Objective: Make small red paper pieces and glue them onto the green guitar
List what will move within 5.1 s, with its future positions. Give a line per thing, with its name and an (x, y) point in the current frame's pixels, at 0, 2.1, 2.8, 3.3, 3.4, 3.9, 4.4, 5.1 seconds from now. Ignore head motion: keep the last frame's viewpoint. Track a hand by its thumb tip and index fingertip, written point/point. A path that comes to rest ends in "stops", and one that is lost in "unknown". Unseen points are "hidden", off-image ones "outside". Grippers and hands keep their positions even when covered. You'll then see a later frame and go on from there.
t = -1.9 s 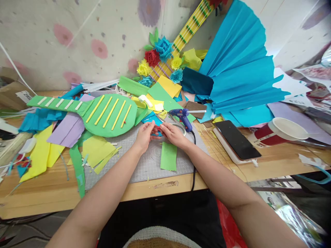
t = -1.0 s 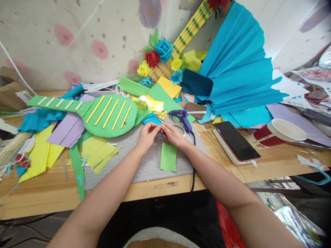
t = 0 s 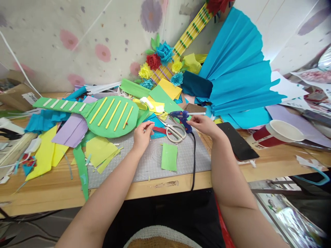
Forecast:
green paper guitar: (103, 115) (110, 119) (113, 122) stops
white-handled scissors: (172, 130) (172, 130) (172, 130) (172, 130) (172, 130) (172, 130) (171, 128) (152, 126)
small red paper piece: (154, 125) hidden (138, 116) (144, 117) (144, 116) (138, 115) (139, 120) (137, 119)
left hand: (154, 124)/(154, 123) (98, 121)/(99, 126) (139, 116)/(139, 119) (145, 115)/(144, 118) (145, 115)/(142, 120) (140, 114)/(137, 114) (140, 119)/(140, 120) (136, 120)/(138, 119)
right hand: (186, 122)/(193, 125) (149, 114)/(149, 110) (177, 130)/(178, 133) (175, 125)/(180, 124) (175, 123)/(180, 123) (182, 128)/(188, 129) (169, 130)/(175, 133) (147, 134)/(153, 126)

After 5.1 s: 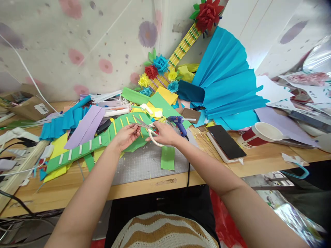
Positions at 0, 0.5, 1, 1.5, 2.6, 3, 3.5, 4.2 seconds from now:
white-handled scissors: (152, 132) (150, 133) (155, 132) (154, 133) (156, 133) (156, 134) (157, 133) (170, 128)
left hand: (138, 127)/(139, 126) (137, 128)/(139, 128) (138, 126)/(139, 129) (141, 128)/(142, 131) (143, 128)/(143, 130) (144, 128)/(144, 130) (146, 128)/(145, 131) (147, 126)/(145, 128)
right hand: (147, 139)/(153, 131) (146, 141)/(153, 134) (149, 139)/(155, 134) (148, 140)/(156, 134) (149, 139)/(157, 134) (149, 140)/(157, 135) (150, 140)/(157, 134) (167, 132)/(172, 132)

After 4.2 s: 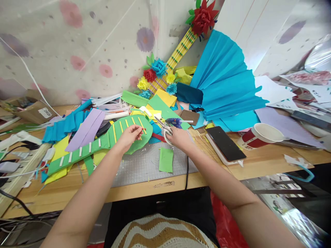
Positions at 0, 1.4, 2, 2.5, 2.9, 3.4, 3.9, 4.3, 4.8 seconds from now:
green paper guitar: (120, 132) (120, 132) (120, 132) (111, 127) (113, 130) (114, 131) (117, 134) (118, 135) (119, 135)
white-handled scissors: (167, 130) (164, 138) stops
left hand: (145, 128)/(143, 130) (143, 127)/(150, 121) (140, 131)/(146, 117) (139, 132)/(140, 115) (111, 122)/(110, 112) (96, 127)/(99, 119) (100, 146)/(98, 129) (101, 143)/(98, 128) (100, 142)/(99, 130)
right hand: (165, 133)/(170, 133) (175, 130)/(184, 129) (152, 132)/(151, 128) (147, 131)/(148, 126) (147, 128)/(148, 123) (153, 132)/(147, 134) (147, 129)/(148, 127) (148, 132)/(149, 130) (149, 134)/(149, 131)

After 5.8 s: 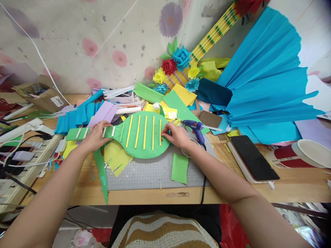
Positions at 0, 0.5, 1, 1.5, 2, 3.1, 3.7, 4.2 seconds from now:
blue hot glue gun: (196, 127) (196, 127) (196, 127) (196, 127) (196, 127) (185, 139) (188, 131) (188, 123)
small red paper piece: (161, 134) (162, 134) (161, 135) (162, 135) (162, 134) (159, 128) (160, 129) (158, 126)
left hand: (111, 137)/(110, 125) (112, 137)/(113, 123) (110, 138)/(114, 121) (158, 131)/(157, 124) (164, 135)/(161, 128) (158, 128)/(152, 124) (159, 129)/(155, 127) (157, 125)/(152, 124)
right hand: (163, 135)/(165, 132) (163, 134)/(164, 133) (163, 135)/(164, 134) (163, 136)/(165, 133) (166, 135)/(164, 129) (198, 135)/(192, 129) (190, 135)/(190, 130) (186, 127)/(182, 130)

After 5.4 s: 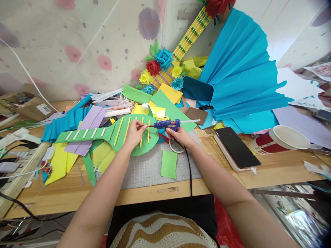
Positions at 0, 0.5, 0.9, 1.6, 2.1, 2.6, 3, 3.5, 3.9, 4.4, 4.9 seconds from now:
blue hot glue gun: (169, 125) (169, 125) (177, 122) (185, 118) (184, 118) (184, 118) (184, 117) (184, 120) (183, 123) stops
small red paper piece: (147, 126) (148, 126) (149, 126) hidden hidden hidden (148, 134) stops
left hand: (146, 126)/(140, 125) (146, 126)/(140, 125) (147, 127)/(141, 122) (149, 129)/(153, 125) (149, 128)/(152, 124) (150, 131)/(155, 124) (128, 118)/(131, 105) (103, 138)/(104, 118) (106, 139)/(106, 120) (101, 134)/(99, 112) (102, 135)/(101, 113)
right hand: (166, 128)/(170, 135) (166, 128)/(171, 135) (173, 124)/(176, 132) (180, 119)/(180, 125) (179, 120)/(179, 127) (179, 120)/(179, 127) (180, 120)/(181, 124) unknown

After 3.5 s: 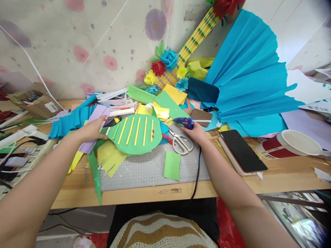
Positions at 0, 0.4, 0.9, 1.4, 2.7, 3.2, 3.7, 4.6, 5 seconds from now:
left hand: (107, 137)/(108, 117) (110, 138)/(111, 119) (106, 133)/(104, 111) (106, 133)/(106, 112) (120, 133)/(125, 120) (148, 132)/(149, 124) unknown

